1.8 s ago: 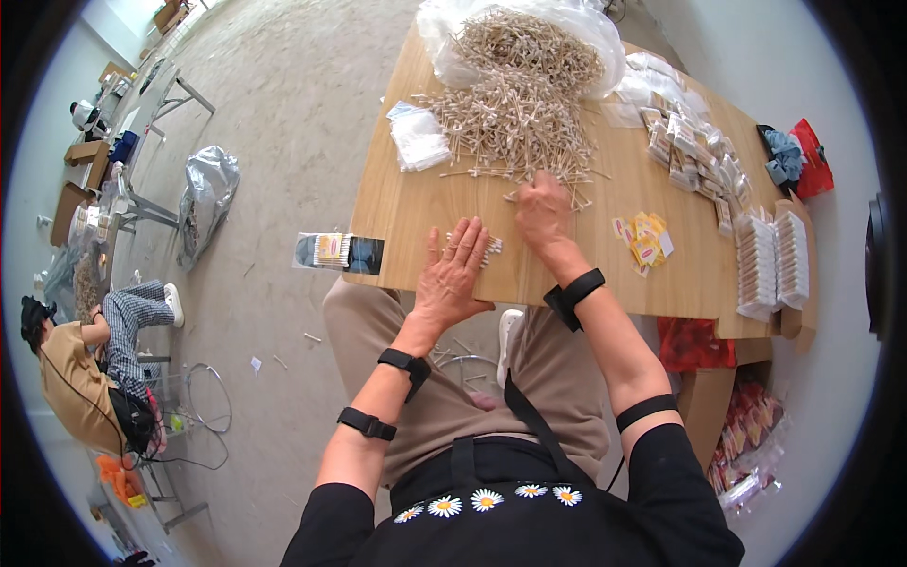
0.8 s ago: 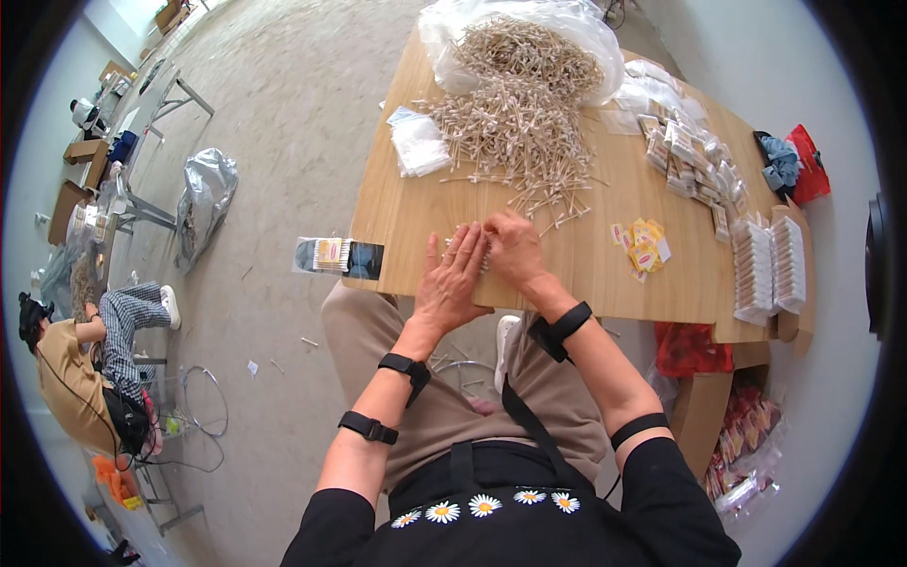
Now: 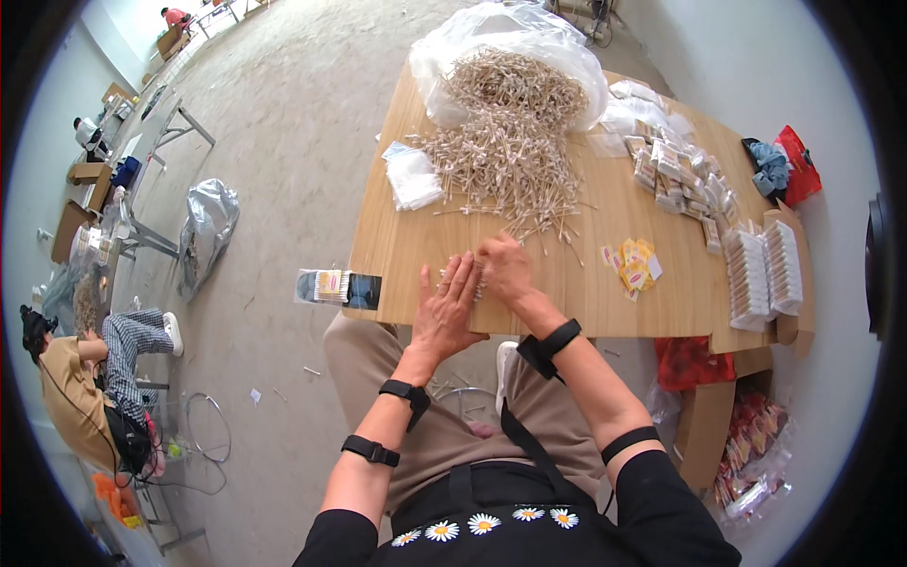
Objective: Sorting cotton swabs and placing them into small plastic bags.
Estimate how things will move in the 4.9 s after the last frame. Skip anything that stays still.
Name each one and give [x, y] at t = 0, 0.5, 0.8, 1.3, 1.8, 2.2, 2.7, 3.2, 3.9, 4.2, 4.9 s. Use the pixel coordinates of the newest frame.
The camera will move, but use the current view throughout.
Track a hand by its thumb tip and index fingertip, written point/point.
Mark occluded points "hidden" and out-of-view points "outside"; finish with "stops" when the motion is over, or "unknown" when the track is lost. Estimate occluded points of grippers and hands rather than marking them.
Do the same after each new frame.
row of cotton swabs: [471, 282] [471, 282] [471, 282] [471, 282] [471, 282] [471, 282] hidden hidden [444, 284] [442, 283] [461, 278]
right hand: [484, 259]/[485, 255] [522, 246]/[534, 235] [518, 238]/[528, 225] [561, 224]/[568, 205] [526, 242]/[536, 211] [504, 233]/[501, 212] [512, 257]/[528, 222] [475, 335]/[476, 265] [456, 333]/[457, 267] unknown

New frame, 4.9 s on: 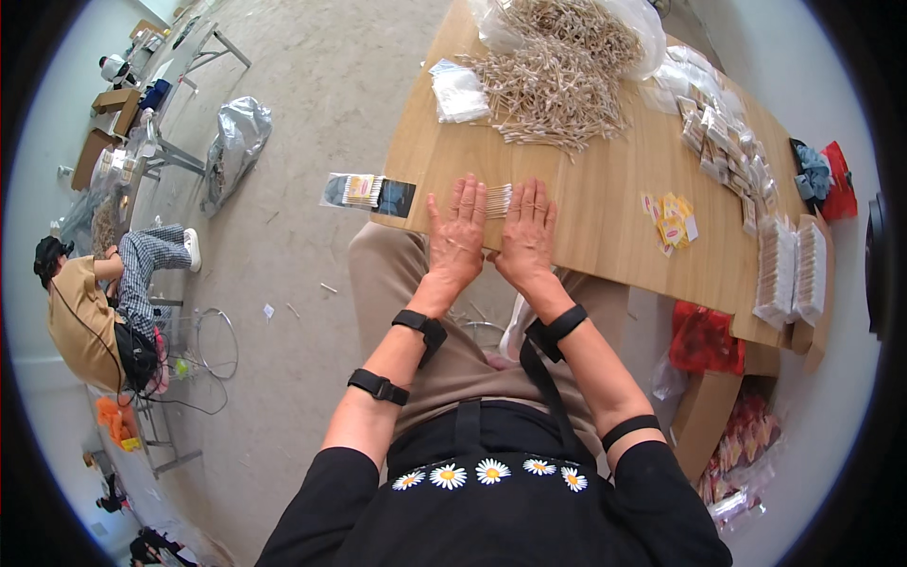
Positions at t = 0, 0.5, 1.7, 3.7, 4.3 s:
row of cotton swabs: [496, 201] [483, 206] [483, 206] [483, 206] [476, 209]
left hand: [478, 245]/[480, 186] [471, 290]/[476, 210] unknown
right hand: [492, 248]/[521, 183] [489, 238]/[497, 183] [492, 231]/[494, 182] [478, 229]/[481, 183] [482, 246]/[492, 188]

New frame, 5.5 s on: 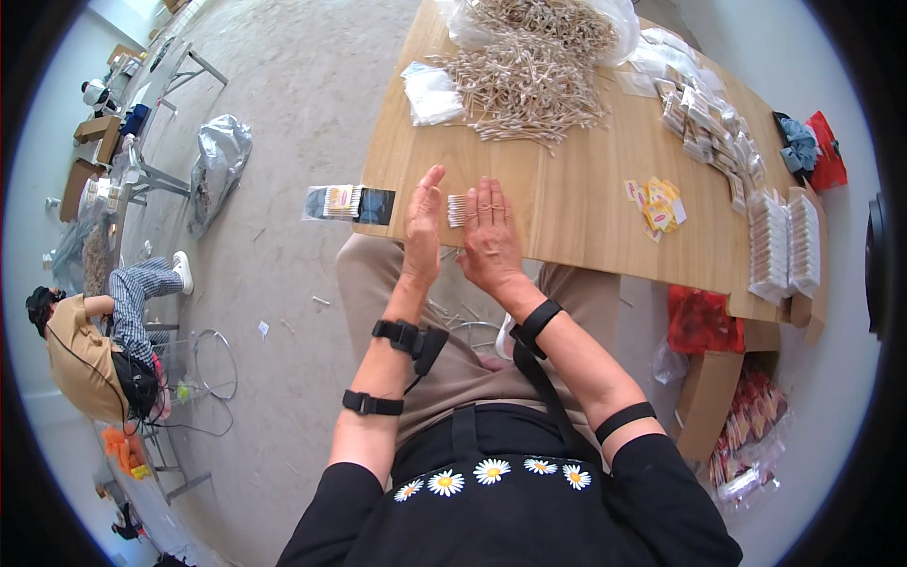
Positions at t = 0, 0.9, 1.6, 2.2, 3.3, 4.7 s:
left hand: [423, 188]/[431, 168] [457, 250]/[460, 189] [452, 255]/[437, 193] [448, 265]/[443, 223] [452, 261]/[446, 231] [440, 240]/[444, 220]
right hand: [464, 249]/[474, 191] [479, 265]/[500, 190] [466, 255]/[472, 189] [467, 249]/[472, 190] unknown

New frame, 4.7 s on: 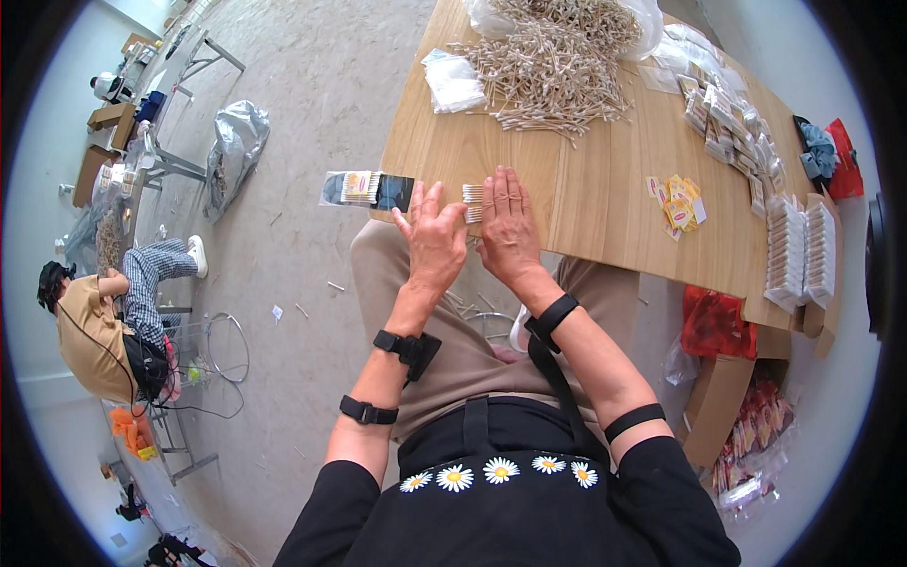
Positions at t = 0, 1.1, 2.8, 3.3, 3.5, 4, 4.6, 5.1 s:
row of cotton swabs: hidden [476, 204] [483, 208] [495, 211] [496, 213] [499, 213] [409, 197] [398, 190]
small plastic bag with yellow label: [351, 189] [351, 189] [351, 189] [351, 189] [363, 191] [373, 193] [365, 189] [357, 188]
left hand: [459, 229]/[464, 209] [459, 216]/[463, 202] [470, 243]/[452, 186] [370, 203]/[383, 201] [359, 182]/[374, 184] [376, 179]/[381, 178] [369, 175]/[371, 175] [365, 175]/[367, 174]

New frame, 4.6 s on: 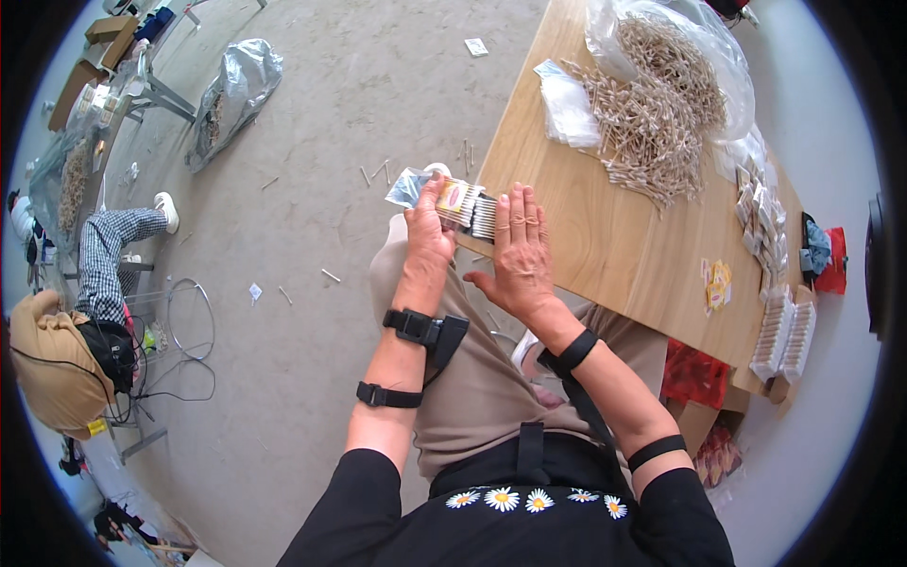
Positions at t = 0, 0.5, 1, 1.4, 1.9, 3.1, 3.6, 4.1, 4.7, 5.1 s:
row of cotton swabs: [488, 218] [473, 204] [485, 206] [479, 205] [471, 204] [466, 202] [466, 202] [462, 200] [461, 201] hidden
left hand: [437, 175]/[436, 175] [435, 175]/[436, 174] [437, 175]/[440, 172] [436, 174]/[444, 171] [435, 174]/[441, 170] [419, 168]/[427, 170] [417, 169]/[425, 171] [413, 166]/[428, 167] [421, 168]/[423, 169] [362, 185]/[350, 190]
right hand: [471, 276]/[508, 198] [455, 248]/[491, 184] [473, 260]/[529, 185] unknown

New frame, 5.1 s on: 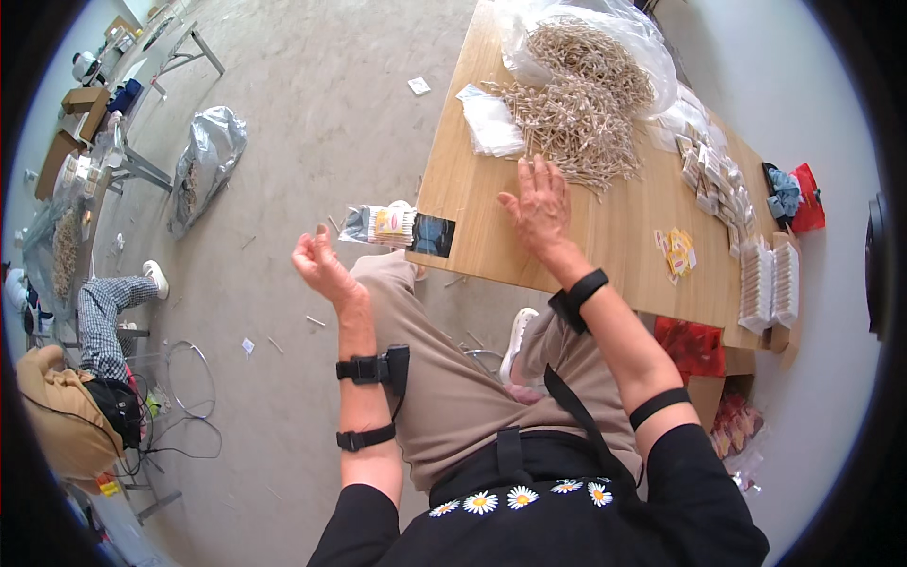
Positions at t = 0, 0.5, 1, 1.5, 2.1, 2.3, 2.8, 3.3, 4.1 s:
small bunch of cotton swabs: hidden [568, 204] [585, 206] [528, 231] [526, 236] [525, 236] [529, 247] stops
left hand: [323, 226]/[315, 233] [493, 265]/[482, 233] [522, 247]/[513, 202] [528, 298]/[527, 247] [527, 294]/[529, 238] [529, 296]/[532, 240] [527, 304]/[528, 236] [533, 298]/[542, 232] [537, 295]/[543, 231]
right hand: [501, 197]/[524, 159] [533, 251]/[547, 214] [561, 245]/[579, 208] [543, 261]/[546, 235] [561, 239]/[562, 232] [534, 235]/[535, 230] [540, 249]/[539, 246] [560, 232]/[559, 226] [557, 206]/[558, 201]

